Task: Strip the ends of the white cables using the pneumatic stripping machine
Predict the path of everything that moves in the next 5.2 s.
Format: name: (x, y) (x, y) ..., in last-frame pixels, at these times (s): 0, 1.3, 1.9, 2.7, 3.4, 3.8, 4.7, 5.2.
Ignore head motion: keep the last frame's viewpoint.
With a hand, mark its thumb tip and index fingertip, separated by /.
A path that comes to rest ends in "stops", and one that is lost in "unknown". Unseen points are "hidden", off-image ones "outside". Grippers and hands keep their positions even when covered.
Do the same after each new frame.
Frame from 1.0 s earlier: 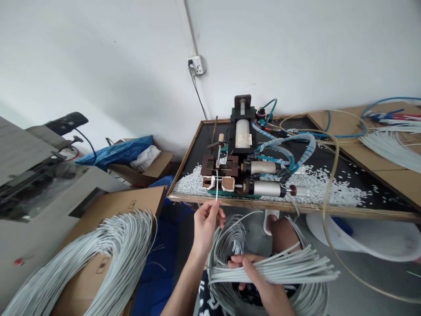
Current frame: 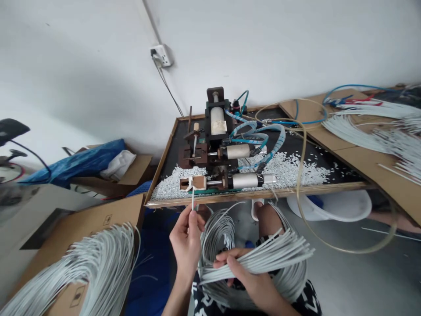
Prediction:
bundle of white cables: (253, 262) (263, 255) (256, 267) (254, 263) (255, 261) (255, 262) (266, 263) (262, 252)
left hand: (195, 209)/(198, 205) (251, 247)/(256, 255) (197, 205)/(200, 204) (199, 202)/(201, 203) (198, 202)/(200, 203) (196, 207)/(200, 204) (261, 270)/(266, 256) (255, 253)/(259, 239)

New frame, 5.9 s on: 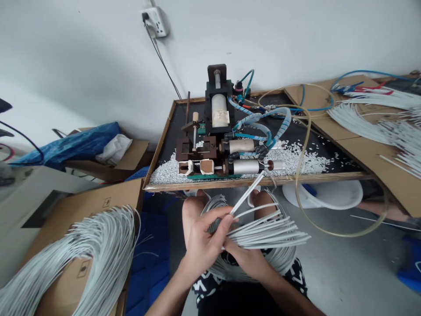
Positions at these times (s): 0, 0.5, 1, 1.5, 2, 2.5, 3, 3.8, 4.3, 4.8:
bundle of white cables: (253, 236) (254, 236) (248, 242) (247, 241) (247, 240) (248, 239) (254, 238) (248, 241) stops
single white cable: (237, 205) (223, 202) (193, 190) (195, 188) (191, 187) (187, 192) hidden hidden hidden hidden
single white cable: (243, 213) (244, 212) (243, 218) (242, 216) (242, 216) (243, 215) (239, 206) (197, 188) (193, 187) (193, 187)
left hand: (231, 218)/(236, 211) (215, 212)/(221, 209) (196, 197)/(203, 198) (198, 192)/(203, 195) (197, 191)/(201, 195) (191, 199)/(198, 200) (230, 216)/(235, 222) (201, 193)/(203, 199) (197, 190)/(200, 197) (196, 190)/(200, 195)
right hand: (218, 232)/(211, 232) (221, 232)/(214, 240) (220, 240)/(210, 245) (221, 239)/(210, 243) (223, 237)/(212, 242) (221, 237)/(211, 244) (220, 239)/(217, 251) (221, 238)/(211, 244) (223, 235)/(214, 242) (224, 235)/(214, 242)

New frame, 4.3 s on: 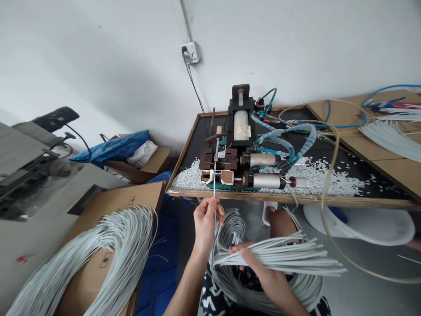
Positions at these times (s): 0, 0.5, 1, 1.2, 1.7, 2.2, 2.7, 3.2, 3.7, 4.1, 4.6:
single white cable: (214, 193) (214, 193) (228, 198) hidden hidden hidden hidden hidden hidden hidden hidden
single white cable: hidden hidden hidden hidden (223, 195) (216, 190) (219, 191) (213, 189) (213, 190) (217, 197) (251, 220)
left hand: (218, 196)/(220, 204) (217, 196)/(219, 202) (225, 210)/(231, 211) (255, 238)/(263, 229) (220, 203)/(228, 202) (219, 194)/(220, 199) (222, 194)/(222, 199) (217, 190)/(218, 197) (218, 192)/(220, 194) (219, 206)/(226, 206) (245, 224)/(253, 218)

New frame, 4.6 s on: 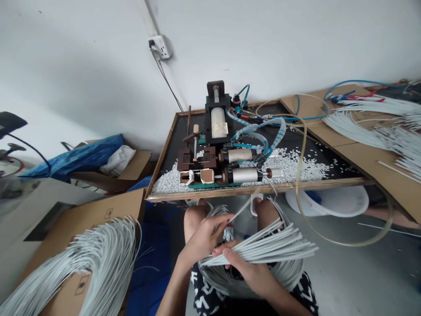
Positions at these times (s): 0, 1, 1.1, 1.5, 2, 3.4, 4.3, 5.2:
single white cable: hidden (241, 226) (222, 208) (192, 196) (194, 197) (210, 209) hidden hidden
left hand: (229, 222)/(237, 215) (233, 234)/(234, 234) (217, 219)/(219, 222) (197, 199)/(197, 207) (199, 201)/(198, 208) (208, 217)/(214, 214) (233, 236)/(241, 230) (200, 195)/(203, 202)
right hand: (225, 247)/(213, 253) (220, 250)/(215, 258) (220, 250)/(212, 258) (222, 253)/(211, 260) (222, 253)/(212, 260) (221, 251)/(211, 258) (218, 254)/(209, 256) (222, 245)/(215, 251)

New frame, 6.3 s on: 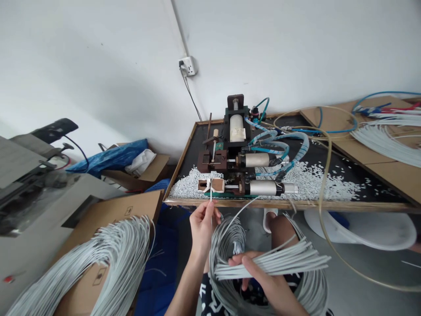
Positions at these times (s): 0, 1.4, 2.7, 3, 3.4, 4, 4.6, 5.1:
bundle of white cables: (266, 264) (267, 262) (266, 262) (269, 263) (269, 264) (270, 273) (266, 253) (268, 265)
single white cable: (211, 197) (213, 195) (230, 212) hidden hidden hidden hidden hidden
single white cable: hidden hidden hidden hidden hidden hidden (226, 210) (214, 199)
left hand: (215, 201)/(218, 204) (217, 198)/(220, 203) (229, 220)/(232, 215) (242, 224)/(245, 207) (245, 229)/(251, 229) (240, 232)/(246, 232) (229, 220)/(230, 224) (217, 204)/(218, 207)
right hand: (244, 255)/(233, 261) (245, 253)/(236, 259) (244, 253)/(235, 260) (246, 255)/(236, 259) (244, 255)/(235, 260) (236, 263)/(231, 274) (231, 247)/(222, 251) (241, 252)/(231, 252)

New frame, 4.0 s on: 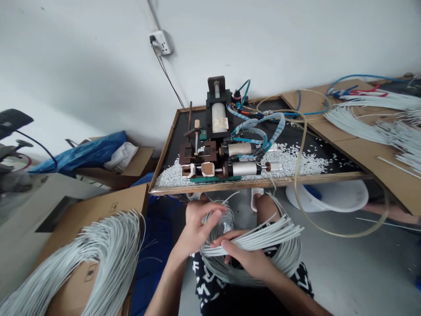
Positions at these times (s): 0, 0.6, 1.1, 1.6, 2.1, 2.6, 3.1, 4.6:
bundle of white cables: (250, 241) (246, 226) (248, 235) stops
single white cable: hidden (208, 193) (197, 185) (196, 186) (195, 186) (194, 189) (222, 202) hidden
left hand: (223, 211)/(229, 211) (211, 202)/(213, 206) (201, 189)/(202, 193) (200, 188)/(201, 193) (200, 188)/(201, 189) (197, 194)/(198, 190) (213, 213)/(218, 202) (195, 193)/(204, 199)
right hand: (220, 239)/(216, 248) (214, 225)/(207, 231) (224, 229)/(216, 231) (225, 228)/(217, 230) (225, 228)/(217, 231) (222, 228)/(214, 235) (220, 230)/(211, 236) (220, 226)/(212, 227)

